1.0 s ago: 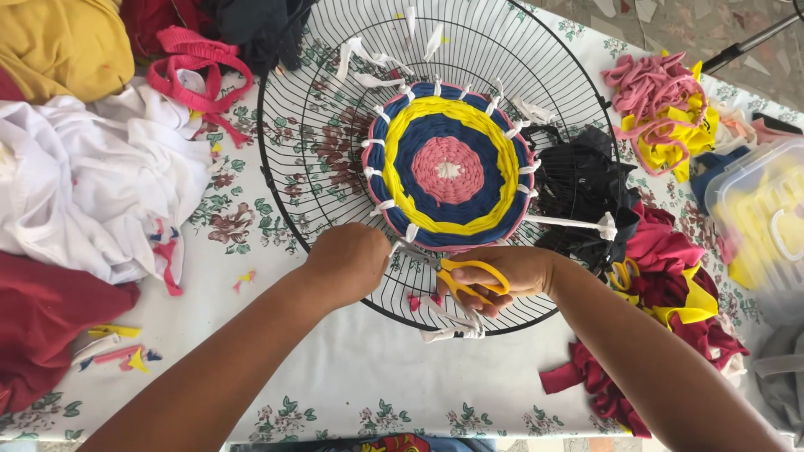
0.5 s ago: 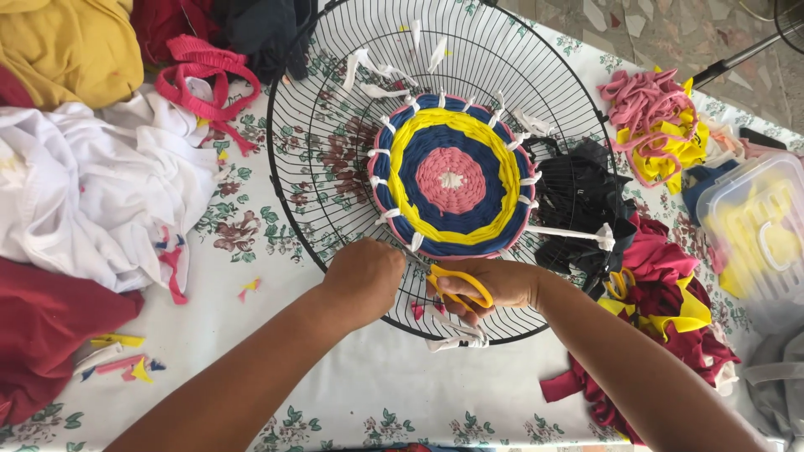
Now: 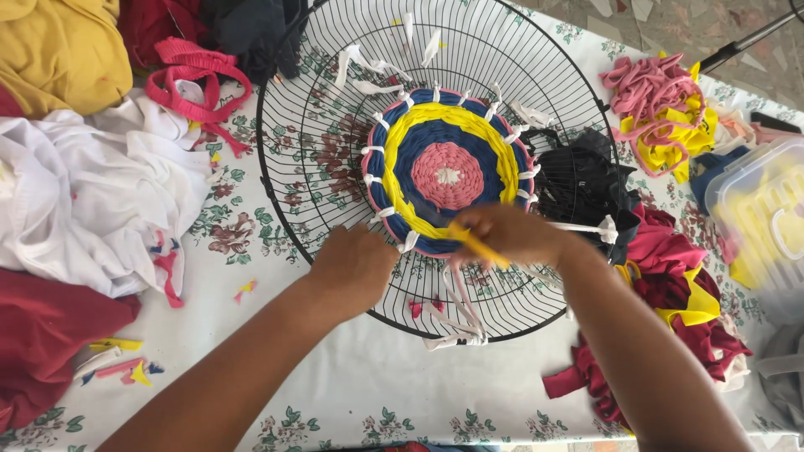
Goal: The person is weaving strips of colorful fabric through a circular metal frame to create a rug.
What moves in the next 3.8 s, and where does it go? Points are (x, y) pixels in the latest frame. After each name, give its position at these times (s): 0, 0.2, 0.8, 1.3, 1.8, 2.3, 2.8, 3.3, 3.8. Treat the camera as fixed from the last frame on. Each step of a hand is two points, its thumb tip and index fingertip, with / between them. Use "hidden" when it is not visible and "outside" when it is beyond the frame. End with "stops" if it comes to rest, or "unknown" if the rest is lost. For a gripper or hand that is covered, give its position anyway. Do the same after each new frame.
yellow-handled scissors: (467, 239) (482, 169) (476, 192) (497, 186) (486, 204) stops
left hand: (372, 260)/(379, 267) (397, 256)/(397, 237) (384, 212)/(390, 215) (431, 342)/(411, 305) (354, 252)/(339, 264) (365, 292)/(367, 294) (352, 294)/(381, 280) (357, 294)/(372, 275) (372, 308)/(356, 301)
right hand: (454, 253)/(447, 241) (489, 195)/(486, 154) (475, 214)/(491, 188) (492, 206)/(511, 184) (478, 225)/(493, 203) (400, 290)/(388, 284) (395, 298)/(386, 291) (377, 312)/(373, 292) (384, 294)/(390, 285)

